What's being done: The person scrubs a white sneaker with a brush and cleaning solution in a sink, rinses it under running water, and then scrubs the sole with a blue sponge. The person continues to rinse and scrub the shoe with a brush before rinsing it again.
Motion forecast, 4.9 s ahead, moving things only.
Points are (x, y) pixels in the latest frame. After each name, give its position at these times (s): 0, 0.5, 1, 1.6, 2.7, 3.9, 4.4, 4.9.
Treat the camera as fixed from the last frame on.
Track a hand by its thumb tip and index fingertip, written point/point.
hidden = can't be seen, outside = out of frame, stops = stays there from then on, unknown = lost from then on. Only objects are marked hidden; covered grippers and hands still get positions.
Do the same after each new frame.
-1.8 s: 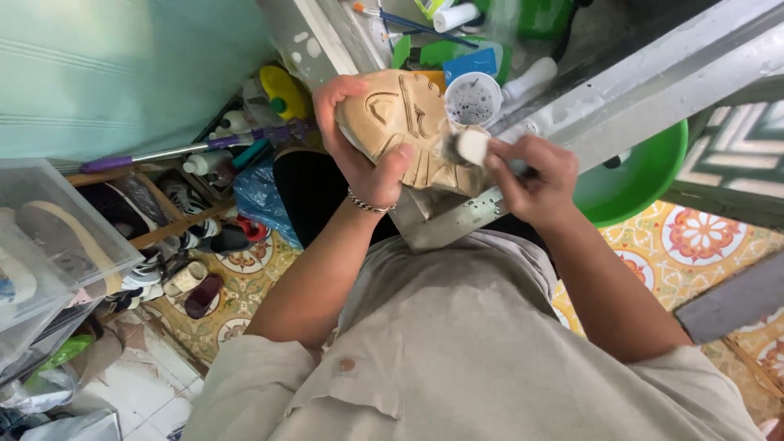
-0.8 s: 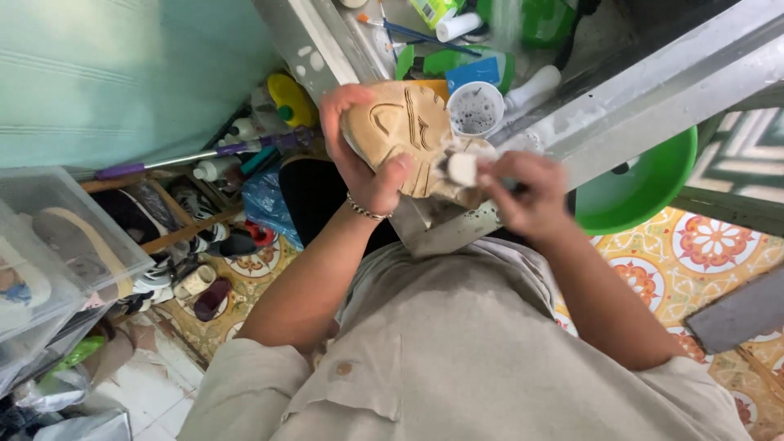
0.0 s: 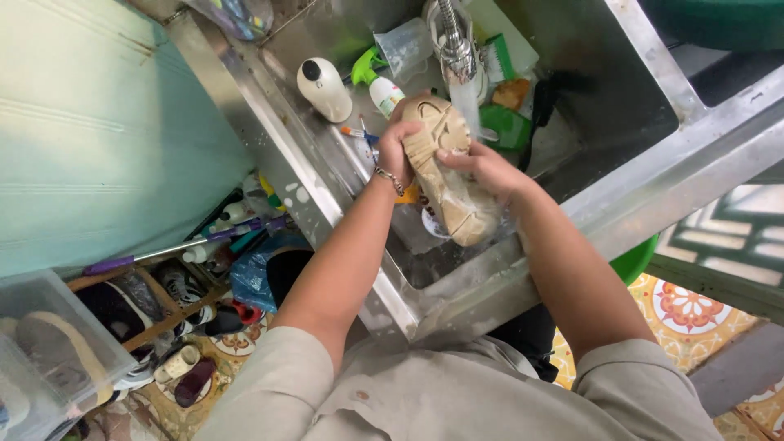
white sneaker with tan sole and red lettering: (448, 172) (473, 84) (487, 74) (481, 89) (490, 99) (489, 94) (468, 166) (476, 180)
left hand: (422, 119)/(426, 91) (444, 96)/(447, 106) (449, 99)/(460, 102) (460, 108)/(457, 107) (498, 95)/(470, 117) (506, 120)/(459, 120) (471, 106)/(451, 110) (487, 110)/(476, 109)
right hand: (431, 156)/(437, 144) (470, 81)/(494, 64) (483, 55)/(507, 49) (490, 39)/(486, 68) (489, 43)/(466, 74) (485, 64)/(471, 89) (481, 128)/(460, 155) (448, 134)/(482, 129)

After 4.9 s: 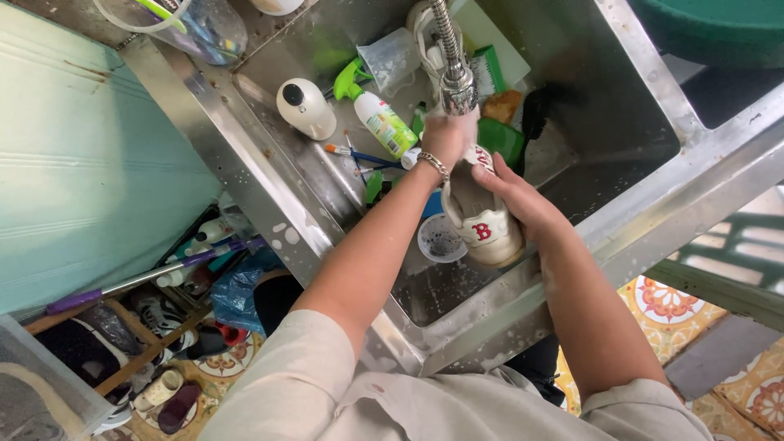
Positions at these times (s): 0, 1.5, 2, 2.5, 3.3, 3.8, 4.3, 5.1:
white sneaker with tan sole and red lettering: (478, 202) (488, 180) (489, 182) (485, 181) (467, 147) (473, 138) (464, 141) (466, 146)
left hand: (482, 125)/(470, 123) (502, 114)/(489, 100) (493, 99)/(480, 134) (490, 99)/(473, 113) (460, 146)/(460, 103) (419, 88)/(417, 92) (410, 84)/(414, 99) (445, 95)/(449, 84)
right hand: (455, 167)/(485, 153) (469, 160)/(487, 128) (464, 163)/(485, 126) (466, 156)/(479, 123) (465, 151)/(469, 105) (490, 146)/(478, 111) (483, 153)/(458, 117) (466, 120)/(485, 113)

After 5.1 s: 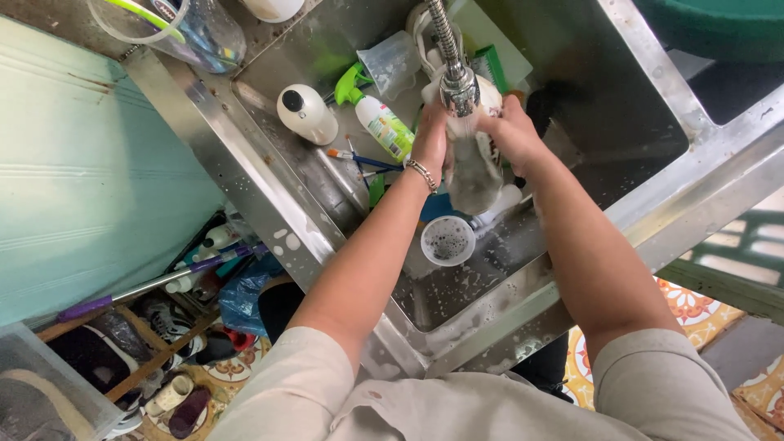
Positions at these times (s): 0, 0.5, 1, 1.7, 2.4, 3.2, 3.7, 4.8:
white sneaker with tan sole and red lettering: (470, 147) (478, 124) (490, 119) (546, 104) (500, 106) (497, 98) (520, 89) (498, 116)
left hand: (448, 96)/(452, 85) (456, 102)/(464, 105) (443, 118)/(443, 134) (502, 131)/(501, 133) (446, 143)/(449, 155) (431, 130)/(436, 150) (449, 139)/(459, 106) (470, 85)/(475, 59)
right hand: (469, 121)/(490, 113) (480, 84)/(497, 88) (499, 73)/(506, 80) (550, 138)/(609, 95) (546, 68)/(513, 82) (535, 59)/(497, 76) (581, 45)/(566, 63) (527, 55)/(526, 87)

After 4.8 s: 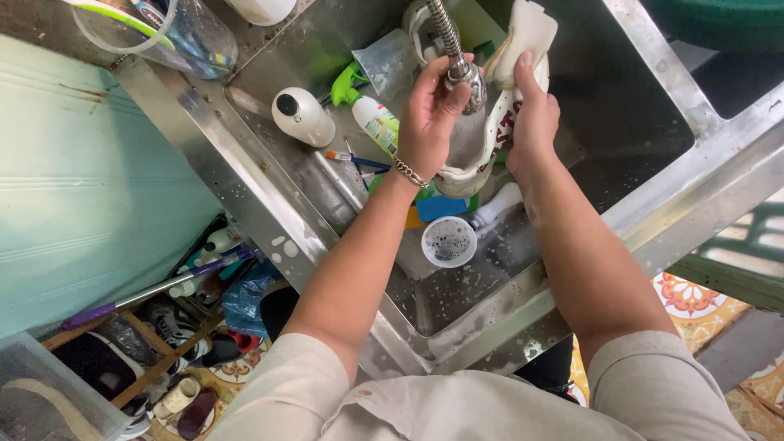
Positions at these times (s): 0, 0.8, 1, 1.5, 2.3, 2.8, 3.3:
white sneaker with tan sole and red lettering: (495, 116) (473, 151) (494, 121) (537, 77) (564, 85) (499, 175) (636, 205)
left hand: (465, 87)/(469, 59) (462, 98)/(485, 58) (473, 100)/(478, 43) (458, 135)/(456, 99) (472, 128)/(481, 126) (475, 131)/(488, 117) (409, 203)/(434, 159)
right hand: (523, 54)/(523, 85) (500, 113)/(502, 111) (517, 71)/(525, 82) (564, 65)/(567, 66) (581, 90)/(605, 92) (612, 176)/(552, 176) (707, 273)/(650, 238)

